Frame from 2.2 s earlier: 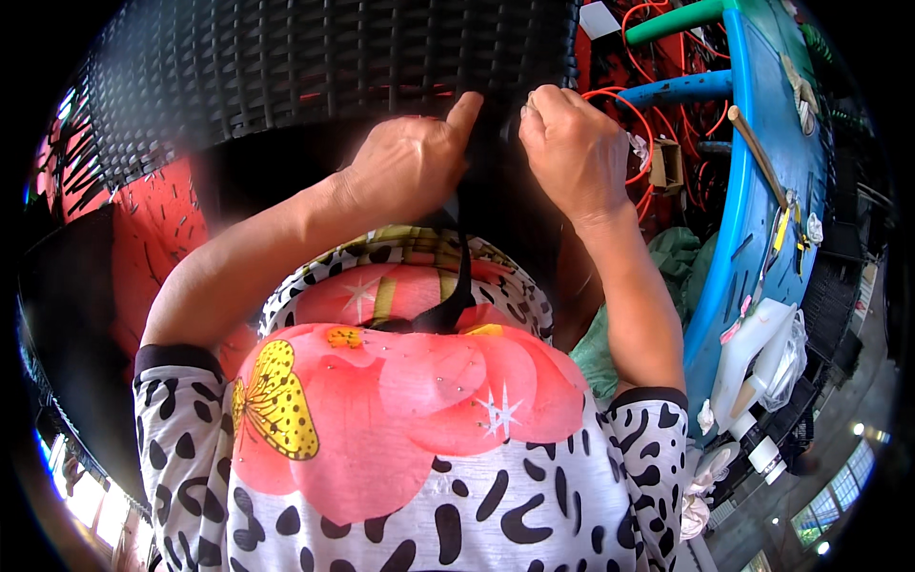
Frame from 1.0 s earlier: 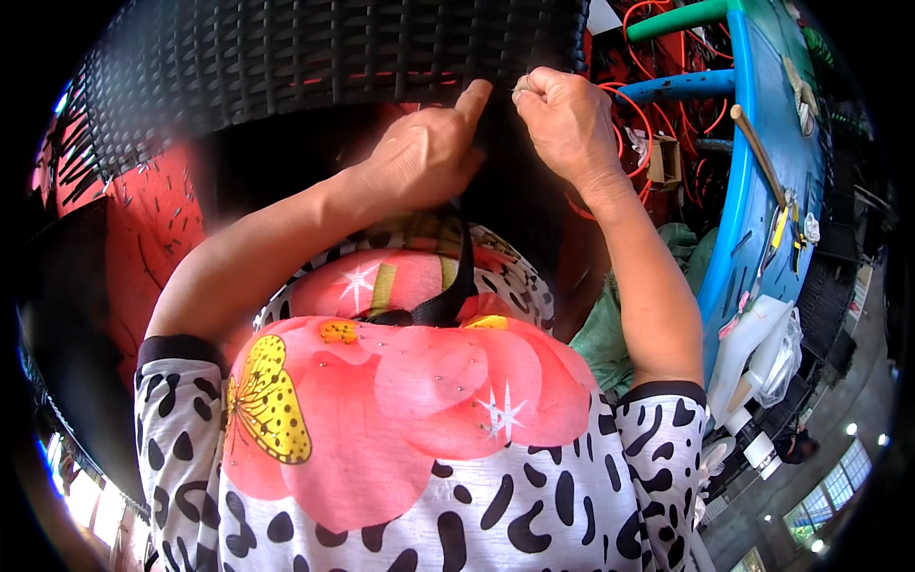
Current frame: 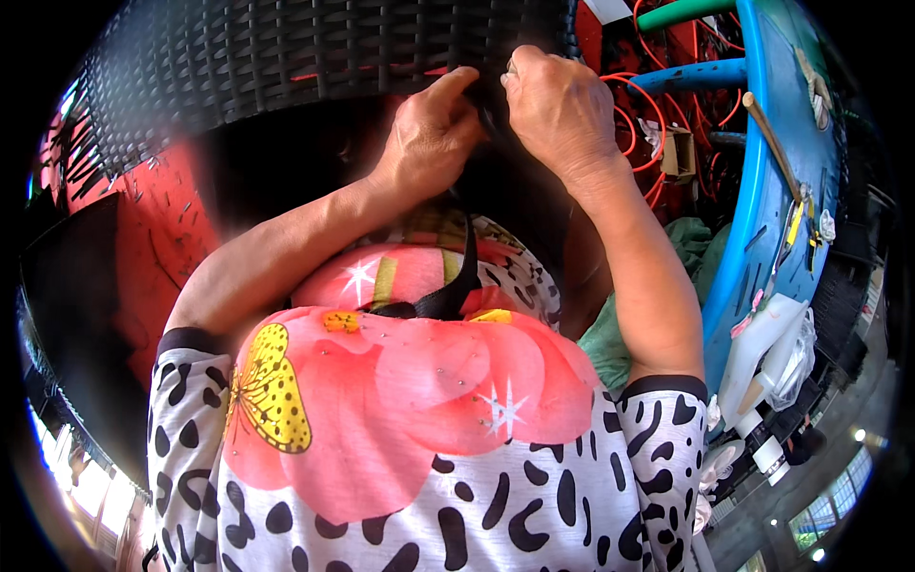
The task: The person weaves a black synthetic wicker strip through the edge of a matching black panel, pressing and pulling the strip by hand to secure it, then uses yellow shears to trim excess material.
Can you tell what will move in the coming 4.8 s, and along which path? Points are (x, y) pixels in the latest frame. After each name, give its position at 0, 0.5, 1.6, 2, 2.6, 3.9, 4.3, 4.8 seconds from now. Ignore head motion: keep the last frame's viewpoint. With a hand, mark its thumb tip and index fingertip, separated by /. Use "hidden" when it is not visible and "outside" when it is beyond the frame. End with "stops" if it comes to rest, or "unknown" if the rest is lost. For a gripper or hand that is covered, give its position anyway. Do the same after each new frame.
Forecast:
black wicker strip: (492, 80) (470, 87) (468, 82) (484, 70) (482, 70) (406, 109) (444, 75) (454, 74)
left hand: (477, 114)/(475, 67) (458, 95)/(460, 74) (444, 87)/(450, 69) (431, 126)/(447, 68) (466, 101)/(455, 65) (367, 120)/(371, 112) (398, 119)/(403, 63) (405, 110)/(399, 71)
right hand: (520, 72)/(527, 77) (498, 82)/(503, 79) (498, 63)/(502, 67) (504, 60)/(507, 57) (514, 68)/(514, 64) (446, 87)/(434, 58) (480, 76)/(486, 68) (476, 74)/(477, 63)

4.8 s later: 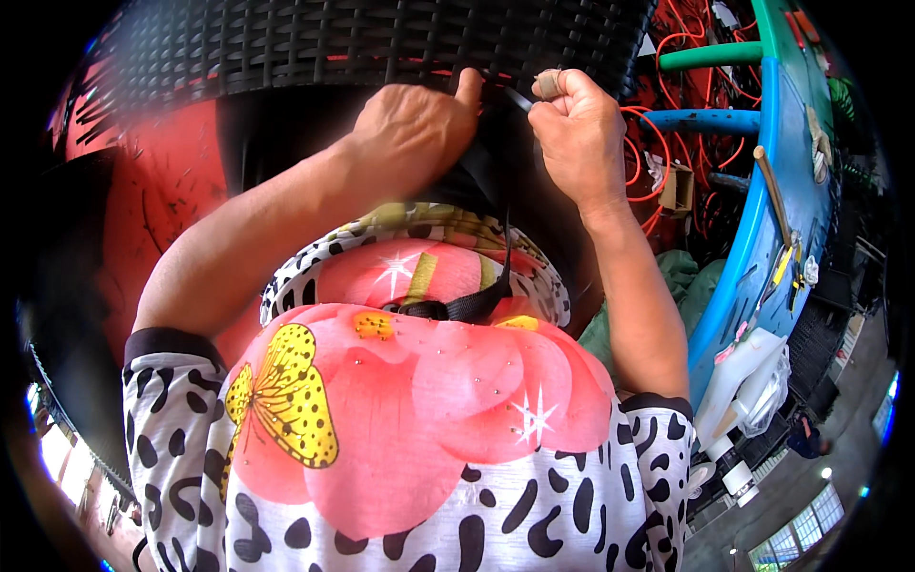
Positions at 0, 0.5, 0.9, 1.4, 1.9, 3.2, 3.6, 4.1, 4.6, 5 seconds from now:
black wicker strip: (515, 96) (514, 98) (518, 99) (525, 96) (520, 80) (485, 66) (478, 67) (404, 44) (451, 104) (476, 78)
black woven wicker panel: (383, 37) (383, 37) (383, 37) (383, 37) (383, 37) (383, 37) (383, 37) (370, 7) (367, 9) (382, 16)
left hand: (455, 121)/(455, 78) (444, 138)/(470, 74) (449, 131)/(474, 74) (454, 128)/(485, 72) (464, 118)/(477, 60) (449, 97)/(450, 49) (469, 76)/(457, 62) (376, 41)/(376, 42) (406, 111)/(415, 78) (402, 117)/(424, 52)
right hand: (539, 101)/(540, 89) (533, 96)/(533, 86) (539, 101)/(543, 88) (540, 93)/(556, 81) (536, 75)/(557, 57) (511, 56)/(512, 28) (498, 59)/(497, 29) (530, 71)/(523, 26) (486, 99)/(490, 85) (497, 75)/(506, 60)

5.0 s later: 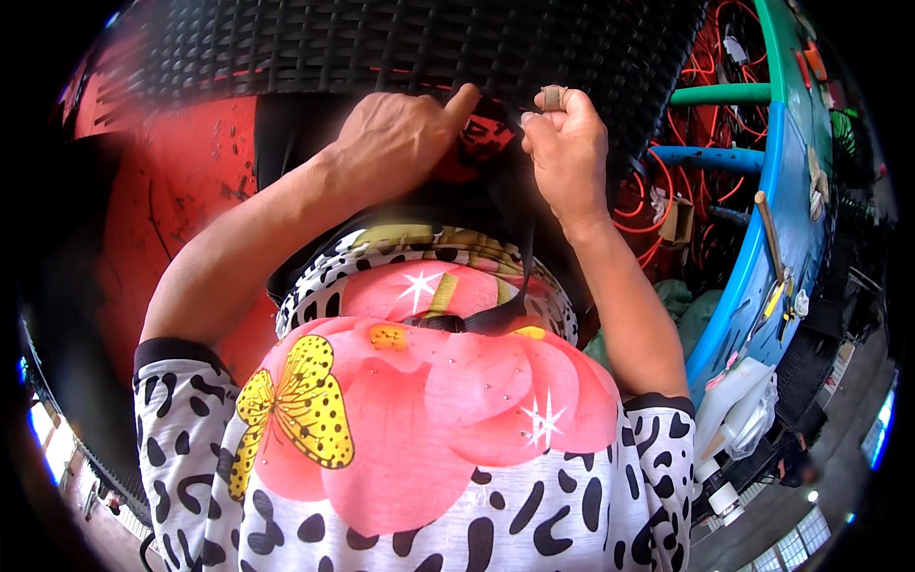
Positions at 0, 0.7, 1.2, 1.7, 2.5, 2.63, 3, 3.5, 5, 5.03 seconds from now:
black wicker strip: (509, 114) (517, 105) (556, 99) (520, 99) (511, 98) (507, 97) (514, 97) (497, 76) (350, 89) (351, 92)
black woven wicker panel: (426, 43) (417, 32) (417, 32) (417, 32) (417, 32) (417, 32) (417, 32) outside outside outside
left hand: (436, 142)/(462, 83) (472, 137)/(479, 82) (483, 144)/(490, 80) (490, 161)/(489, 94) (468, 139)/(478, 68) (461, 140)/(476, 73) (490, 147)/(486, 77) (473, 102)/(470, 77) (321, 105)/(320, 103) (325, 109)/(324, 109)
right hand: (528, 113)/(537, 99) (539, 90)/(541, 88) (577, 93)/(571, 68) (541, 72)/(549, 39) (534, 111)/(543, 122) (532, 110)/(540, 123) (541, 110)/(539, 106) (516, 99)/(526, 100) (397, 96)/(379, 69) (391, 95)/(373, 73)

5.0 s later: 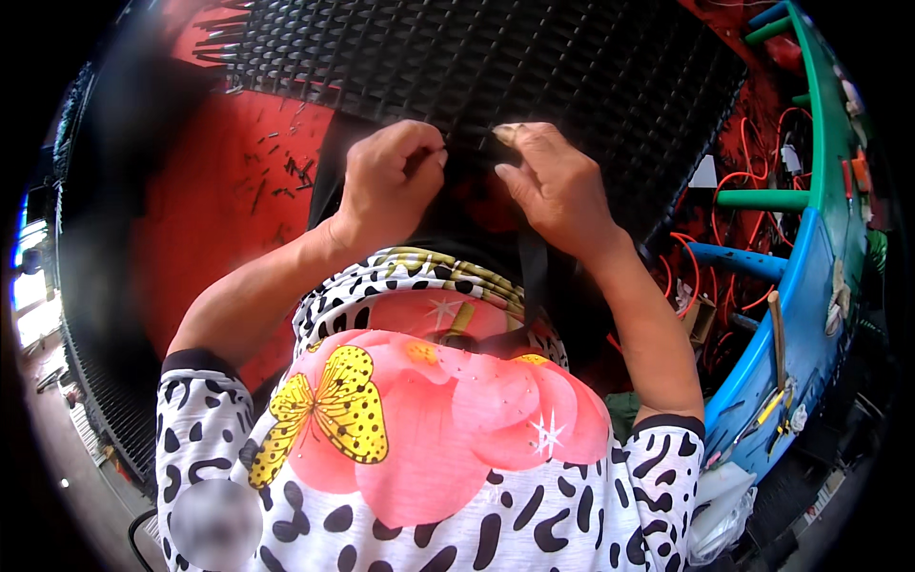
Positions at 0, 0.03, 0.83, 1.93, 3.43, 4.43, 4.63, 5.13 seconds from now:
black wicker strip: (466, 147) (466, 150) (536, 170) (524, 167) (529, 174) (592, 159) (588, 157) (603, 156)
black woven wicker panel: (493, 66) (492, 66) (533, 80) (558, 75) stops
left hand: (438, 152)/(439, 151) (442, 157)/(443, 158) (478, 176)/(491, 128) (520, 182)/(517, 147) (466, 182)/(469, 143) (522, 175)/(550, 129) (521, 174)/(546, 124) (541, 187)/(568, 127)
right hand: (502, 165)/(493, 137) (497, 163)/(487, 138) (560, 188)/(563, 189) (561, 190)/(557, 185) (546, 180)/(542, 159) (621, 161)/(622, 159) (615, 163)/(616, 167) (625, 162)/(623, 156)

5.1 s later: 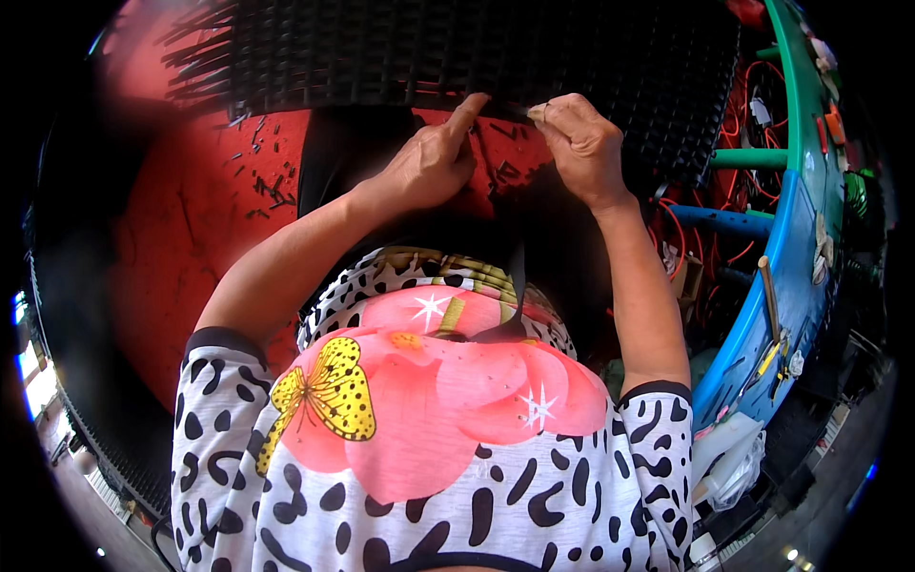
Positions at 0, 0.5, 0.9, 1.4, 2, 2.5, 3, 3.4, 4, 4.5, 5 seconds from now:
black wicker strip: (512, 112) (510, 110) (499, 110) (484, 107) (450, 111) (472, 106) (462, 109) (459, 107) (454, 104) (401, 129) (424, 113)
left hand: (461, 152)/(478, 91) (467, 148)/(480, 92) (465, 151)/(474, 100) (474, 100)/(472, 110) (423, 123)/(427, 96) (419, 136)/(435, 87) (425, 130)/(431, 82) (448, 128)/(444, 92) (441, 107)/(436, 96) (380, 132)/(383, 129) (388, 149)/(387, 93)
right hand: (536, 113)/(533, 108) (532, 108)/(527, 98) (520, 105)/(515, 97) (508, 102)/(500, 94) (479, 112)/(469, 99) (492, 88)/(493, 73) (487, 110)/(483, 103) (485, 106)/(477, 99) (469, 96)/(461, 83) (420, 119)/(406, 102) (446, 117)/(438, 106)

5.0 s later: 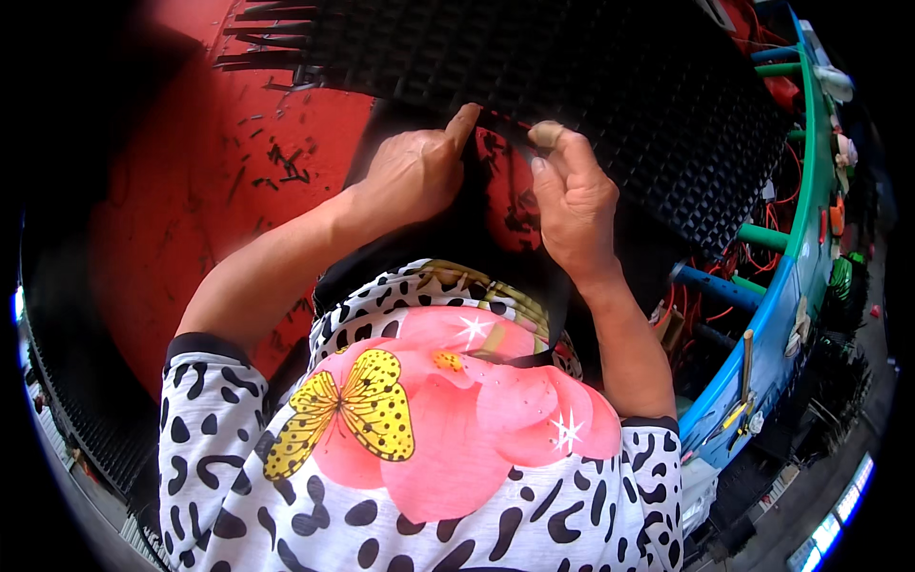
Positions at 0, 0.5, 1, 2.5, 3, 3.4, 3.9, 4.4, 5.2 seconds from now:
black wicker strip: (518, 140) (503, 121) (503, 122) (511, 123) (499, 119) (453, 158) (476, 120) (463, 112) (458, 112)
left hand: (452, 158)/(468, 101) (478, 143)/(478, 92) (506, 134)/(502, 113) (500, 121)/(498, 115) (464, 103)/(462, 102) (430, 172)/(435, 172) (415, 142)/(433, 98) (417, 132)/(426, 84) (448, 118)/(442, 91)
right hand: (538, 152)/(534, 138) (524, 122)/(527, 120) (518, 107)/(515, 100) (524, 118)/(516, 107) (530, 125)/(518, 104) (488, 142)/(476, 124) (505, 122)/(497, 109) (484, 115)/(484, 107) (481, 111)/(474, 108)

